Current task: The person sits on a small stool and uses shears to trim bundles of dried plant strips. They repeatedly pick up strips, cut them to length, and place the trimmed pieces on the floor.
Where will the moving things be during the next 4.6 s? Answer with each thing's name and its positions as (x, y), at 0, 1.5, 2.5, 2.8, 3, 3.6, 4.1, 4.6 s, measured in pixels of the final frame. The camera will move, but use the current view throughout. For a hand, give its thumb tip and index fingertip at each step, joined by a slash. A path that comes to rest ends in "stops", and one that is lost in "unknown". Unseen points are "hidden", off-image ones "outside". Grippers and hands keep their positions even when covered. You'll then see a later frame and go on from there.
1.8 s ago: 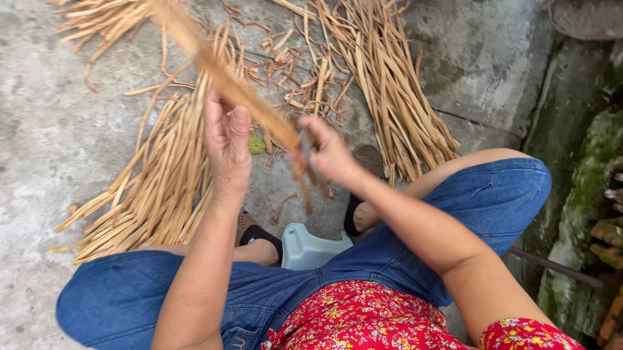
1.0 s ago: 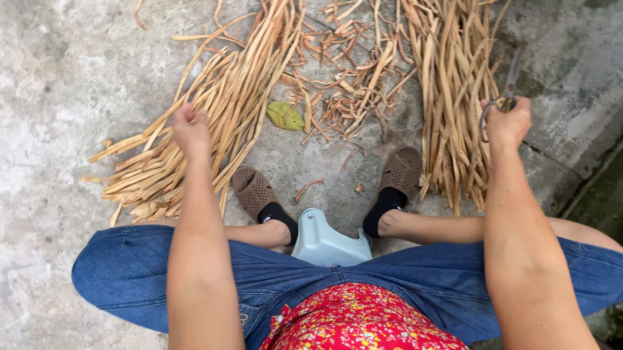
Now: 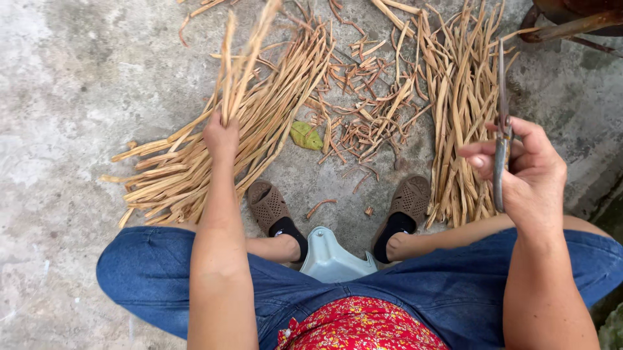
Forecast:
metal shears: (503, 128) (397, 151) (388, 156) (375, 151) (369, 142) (368, 136) (342, 157) (333, 202)
bunch of dried plant strips: (232, 97) (212, 107) (173, 120) (179, 122) (186, 120) (214, 123) (220, 119) (210, 107)
left hand: (236, 115)/(231, 109) (220, 94)/(180, 74) (145, 105)/(126, 92) (161, 101)/(127, 91) (175, 101)/(133, 88) (218, 104)/(178, 83) (230, 99)/(199, 82) (170, 69)/(164, 51)
right hand: (474, 155)/(493, 126) (365, 159)/(385, 145) (361, 159)/(369, 149) (350, 166)/(356, 155) (349, 166)/(355, 156) (343, 156)/(355, 143) (326, 191)/(333, 152) (326, 216)/(327, 204)

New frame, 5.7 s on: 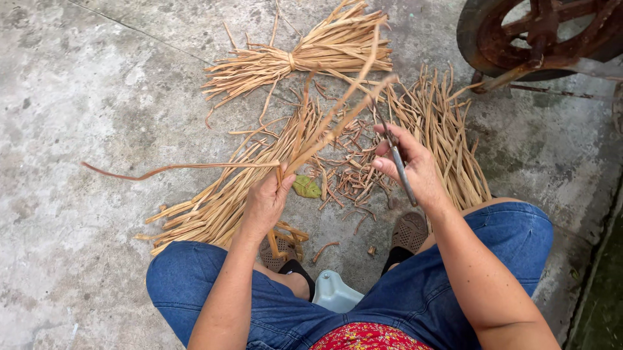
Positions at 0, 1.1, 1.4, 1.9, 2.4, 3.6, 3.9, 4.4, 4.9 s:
metal shears: (392, 144) (375, 151) (392, 146) (388, 150) (365, 156) (312, 218) (319, 227) (398, 183) (466, 195)
bunch of dried plant strips: (290, 165) (276, 175) (267, 179) (266, 183) (286, 207) (260, 164) (259, 166) (389, 127) (445, 164)
left hand: (292, 177)/(289, 160) (280, 184)/(281, 166) (269, 188)/(268, 173) (269, 192)/(265, 180) (286, 208)/(292, 195) (265, 160)/(283, 153) (246, 151)/(270, 145) (374, 120)/(364, 88) (272, 189)/(258, 180)
right hand: (372, 165)/(380, 130) (364, 171)/(366, 160) (382, 155)/(380, 146) (368, 161)/(378, 142) (352, 181)/(356, 147) (305, 250)/(306, 209) (311, 256)/(313, 218) (378, 190)/(386, 161) (458, 202)/(476, 202)

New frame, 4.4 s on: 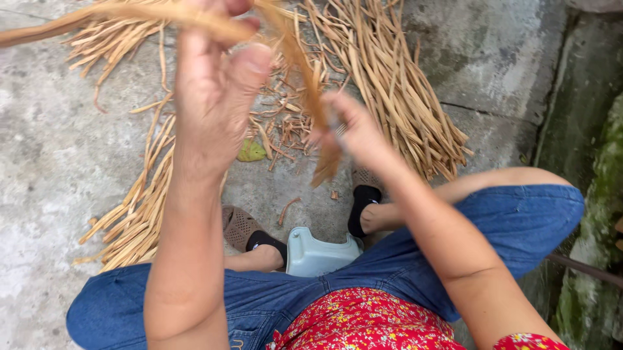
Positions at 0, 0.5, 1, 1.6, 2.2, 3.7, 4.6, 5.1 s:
metal shears: (334, 124) (416, 106) (437, 78) (428, 38) (355, 63) (285, 188) (305, 91) (304, 93)
bunch of dried plant strips: (297, 58) (389, 77) hidden hidden hidden hidden hidden hidden
bunch of dried plant strips: hidden hidden hidden (205, 159) (164, 142) (89, 129) (148, 103) (189, 126)
left hand: (258, 59)/(231, 8) (204, 162)/(184, 155) (225, 193)/(200, 184) (210, 189)/(202, 179) (178, 145)/(172, 124) outside/(4, 86) (157, 126)/(161, 111) (200, 146)/(196, 124)
right hand: (313, 138)/(313, 101) (409, 117)/(427, 111) (414, 83)/(444, 80) (404, 72)/(419, 46) (346, 81)/(345, 71) (278, 209)/(276, 193) (290, 121)/(282, 82) (292, 125)/(282, 92)

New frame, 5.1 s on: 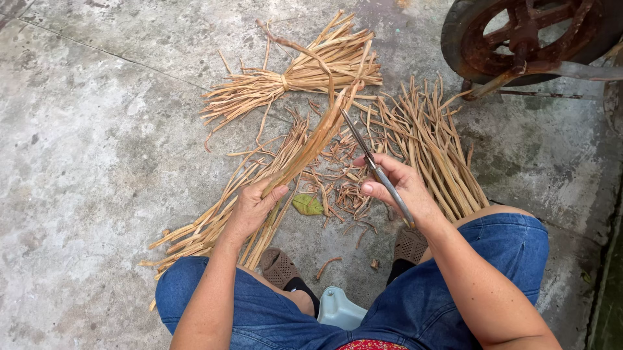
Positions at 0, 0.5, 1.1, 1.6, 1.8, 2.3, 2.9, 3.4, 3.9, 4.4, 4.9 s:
metal shears: (375, 167) (368, 168) (374, 168) (375, 164) (378, 162) (383, 163) (386, 156) (397, 162) (392, 163) (382, 164) (333, 228)
bunch of dried plant strips: (282, 175) (282, 178) (275, 177) (276, 190) (280, 200) (286, 195) (282, 198) (272, 202) (261, 209) (218, 164) (242, 165)
left hand: (286, 190)/(286, 175) (283, 190)/(284, 169) (276, 190)/(274, 171) (269, 195)/(279, 170) (271, 203)/(290, 179) (282, 208)/(286, 184) (276, 213)/(280, 191) (271, 212)/(278, 189) (265, 215)/(273, 192) (227, 185)/(227, 177) (228, 160)/(256, 155)
right hand: (362, 188)/(358, 164) (363, 188)/(354, 171) (359, 186)/(359, 169) (363, 185)/(372, 167) (361, 181)/(375, 147) (369, 176)/(374, 166) (375, 175)/(371, 156) (385, 182)/(382, 160) (382, 186)/(387, 160) (360, 182)/(366, 158) (309, 250)/(315, 213)

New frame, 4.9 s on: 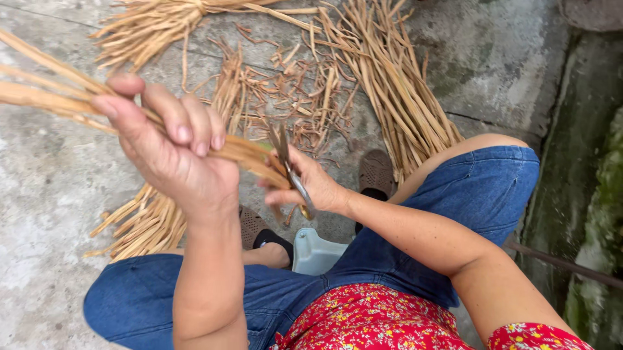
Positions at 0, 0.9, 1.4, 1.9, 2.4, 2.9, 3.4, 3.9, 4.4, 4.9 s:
metal shears: (290, 172) (424, 107) (444, 62) (418, 17) (331, 103) (317, 107) (317, 99) (267, 144) (289, 186) (304, 116)
bunch of dried plant strips: (146, 117) (404, 92) hidden hidden hidden hidden hidden hidden hidden hidden
bunch of dried plant strips: hidden hidden (233, 194) (201, 137) (76, 125) (98, 112) (95, 114) (151, 96) (136, 101) (164, 92)
left hand: (105, 112)/(151, 97) (193, 173)/(192, 174) (246, 200)/(224, 196) (212, 129)/(211, 129) (17, 108)/(15, 83) (63, 96)/(50, 80) (68, 97)/(49, 87) (158, 86)/(149, 74) (104, 87)/(111, 69) (176, 90)/(183, 84)
right hand: (268, 202)/(266, 159) (407, 120)/(434, 105) (420, 75)/(445, 62) (394, 44)/(412, 17) (321, 117)/(319, 112) (313, 103)/(302, 109) (305, 90)/(300, 99) (255, 178)/(253, 140) (279, 207)/(281, 185) (291, 138)/(293, 109)

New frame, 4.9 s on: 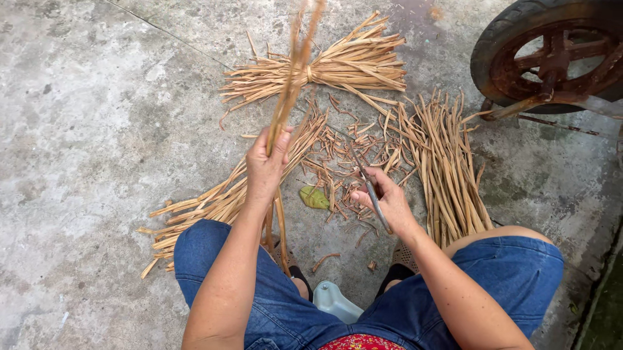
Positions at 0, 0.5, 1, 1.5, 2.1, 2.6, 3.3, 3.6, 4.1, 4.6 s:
metal shears: (368, 183) (365, 180) (381, 177) (368, 173) (362, 183) (363, 178) (367, 178) (385, 170) (387, 168) (377, 176)
bunch of dried plant strips: (277, 131) (304, 146) (301, 147) (303, 150) (297, 152) (304, 159) (300, 162) (288, 169) (268, 169) (265, 182)
left hand: (287, 133)/(292, 131) (314, 156)/(316, 151) (293, 147)/(305, 165) (304, 154)/(308, 155) (299, 152)/(300, 147) (312, 160)/(308, 151) (308, 163)/(308, 157) (297, 167)/(297, 158) (277, 166)/(278, 162) (274, 186)/(275, 177)
right hand: (352, 197)/(360, 175) (353, 198)/(355, 176) (363, 192)/(370, 171) (354, 196)/(368, 168) (350, 201)/(358, 176) (351, 202)/(364, 174) (353, 196)/(362, 176) (366, 182)/(374, 167) (371, 180)/(373, 174) (369, 184)/(365, 182)

